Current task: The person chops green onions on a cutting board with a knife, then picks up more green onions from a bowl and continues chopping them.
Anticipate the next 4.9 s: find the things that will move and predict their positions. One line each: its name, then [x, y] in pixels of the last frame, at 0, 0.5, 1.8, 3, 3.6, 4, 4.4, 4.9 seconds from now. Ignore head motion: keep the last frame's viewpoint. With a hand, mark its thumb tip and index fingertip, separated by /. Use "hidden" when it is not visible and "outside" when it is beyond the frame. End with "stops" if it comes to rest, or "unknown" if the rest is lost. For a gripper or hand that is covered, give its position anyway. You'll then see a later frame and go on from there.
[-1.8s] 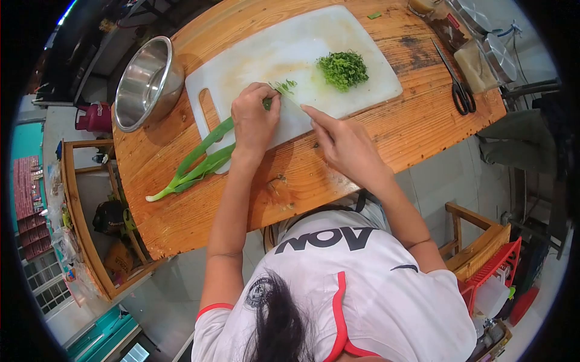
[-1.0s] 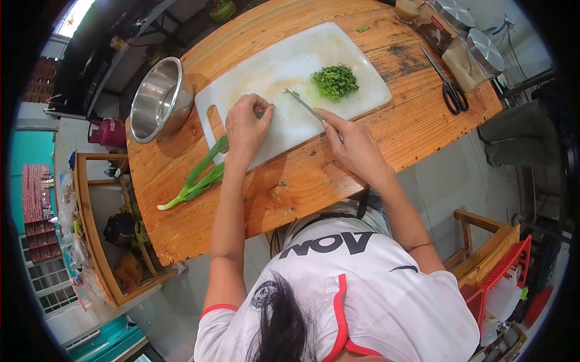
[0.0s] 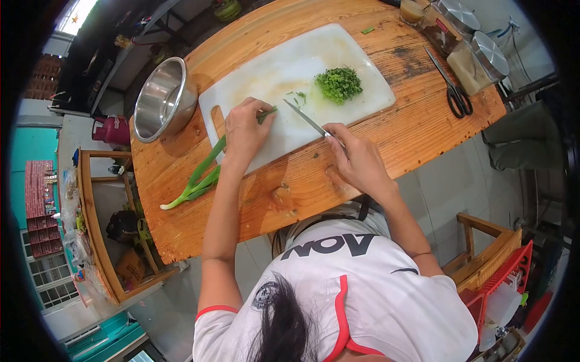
green onion stalk: [215, 154] [228, 161] [214, 157] [222, 147] stops
small kitchen knife: [324, 133] [325, 135] [323, 137] [317, 133] [317, 132] [308, 131] [312, 129] [313, 133]
left hand: [272, 115]/[268, 111] [268, 105]/[265, 104] [281, 128]/[271, 107] [290, 119]/[288, 114] [270, 113]/[268, 103] [266, 111]/[267, 104] [276, 112]/[277, 108] [278, 112]/[277, 105]
right hand: [329, 140]/[329, 132] [330, 143]/[328, 133] [335, 144]/[325, 128] [333, 157]/[322, 130] [332, 155]/[323, 130] [326, 156]/[313, 130] stops

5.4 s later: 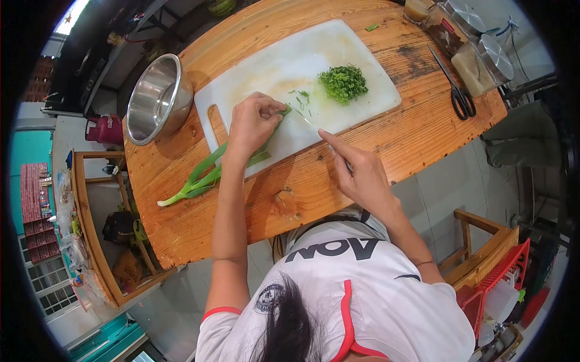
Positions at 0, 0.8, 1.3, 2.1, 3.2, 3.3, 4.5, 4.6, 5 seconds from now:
small kitchen knife: [320, 132] [325, 130] [321, 131] [323, 130] [317, 131] [318, 130] [301, 122] [301, 122] [318, 125]
left hand: [278, 115]/[281, 106] [280, 111]/[280, 100] [271, 105]/[269, 103] [279, 110]/[277, 102] [283, 113]/[283, 109] [284, 114]/[283, 109] [288, 117]/[283, 118] stops
right hand: [335, 156]/[324, 131] [336, 147]/[328, 125] [334, 152]/[325, 129] [335, 151]/[327, 129] [334, 152]/[320, 129] [337, 150]/[321, 126] [318, 148]/[303, 121] [317, 146]/[302, 121] [336, 147]/[320, 120]

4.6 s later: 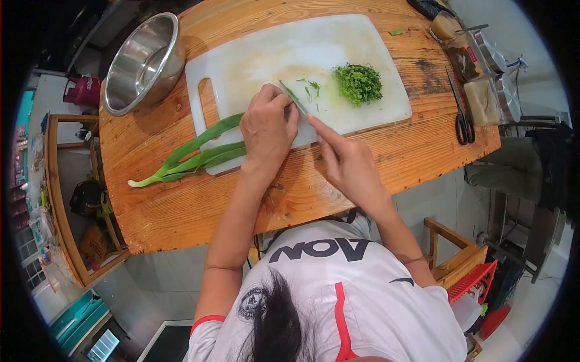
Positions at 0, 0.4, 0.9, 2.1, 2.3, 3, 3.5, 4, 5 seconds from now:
small kitchen knife: [309, 117] [329, 124] [305, 108] [306, 116] [321, 118] [316, 125] [322, 128] stops
left hand: [293, 107]/[288, 108] [292, 106]/[289, 105] [293, 105]/[289, 104] [292, 110]/[291, 107] [291, 109]/[292, 100] [291, 113]/[291, 101] [290, 116]/[291, 102] [287, 120]/[289, 102] [285, 121]/[288, 100]
right hand: [322, 147]/[311, 116] [344, 151]/[333, 120] [322, 134]/[311, 106] [323, 141]/[312, 114] [330, 135]/[321, 109] [329, 153]/[318, 121] [338, 150]/[326, 124] [338, 153]/[327, 127] [336, 142]/[325, 119]

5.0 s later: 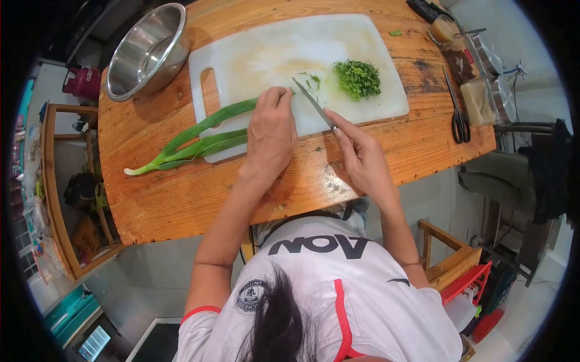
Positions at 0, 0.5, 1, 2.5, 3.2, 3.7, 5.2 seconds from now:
small kitchen knife: [326, 119] [321, 115] [305, 105] [322, 126] [318, 122] [325, 129] [315, 122]
right hand: [336, 133]/[325, 111] [332, 131]/[322, 109] [318, 126]/[308, 103] [338, 147]/[328, 121] [330, 145]/[320, 121] [340, 149]/[330, 126] [326, 139]/[316, 117]

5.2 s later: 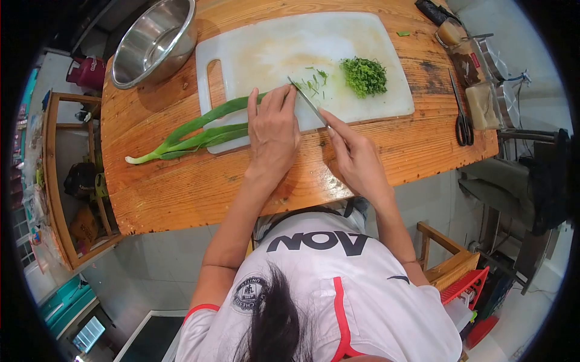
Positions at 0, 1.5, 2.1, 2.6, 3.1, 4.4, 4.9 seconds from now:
small kitchen knife: [321, 117] [313, 108] [310, 106] [316, 115] [326, 125] [315, 110] [327, 119]
left hand: [287, 114]/[291, 89] [285, 114]/[292, 90] [284, 115]/[292, 90] [283, 116]/[290, 89] [283, 116]/[291, 89] [283, 117]/[288, 88] [288, 97]/[286, 95]
right hand: [332, 134]/[322, 111] [327, 131]/[320, 110] [324, 125]/[316, 103] [327, 129]/[318, 109] [340, 144]/[331, 123] [326, 129]/[319, 109] [336, 134]/[329, 114]

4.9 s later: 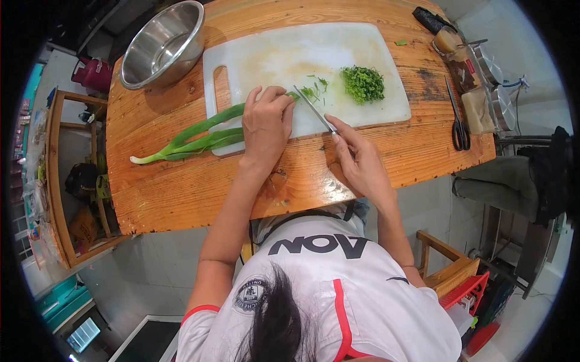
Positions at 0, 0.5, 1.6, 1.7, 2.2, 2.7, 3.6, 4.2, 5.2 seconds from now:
small kitchen knife: [327, 124] [322, 118] [331, 117] [331, 125] [330, 118] [360, 143] [358, 121] [339, 127] [340, 128]
left hand: [290, 103]/[289, 101] [299, 108]/[296, 99] [285, 110]/[285, 98] [284, 104]/[285, 96] [293, 101]/[293, 91] [277, 93]/[276, 87] [294, 106]/[293, 103] [284, 90]/[287, 84] [295, 98]/[290, 94]
right hand: [336, 138]/[329, 120] [337, 141]/[327, 115] [345, 136]/[335, 115] [343, 142]/[332, 121] [340, 132]/[331, 113] [376, 153]/[361, 139] [371, 132]/[359, 118] [351, 143]/[341, 125] [349, 143]/[342, 124]

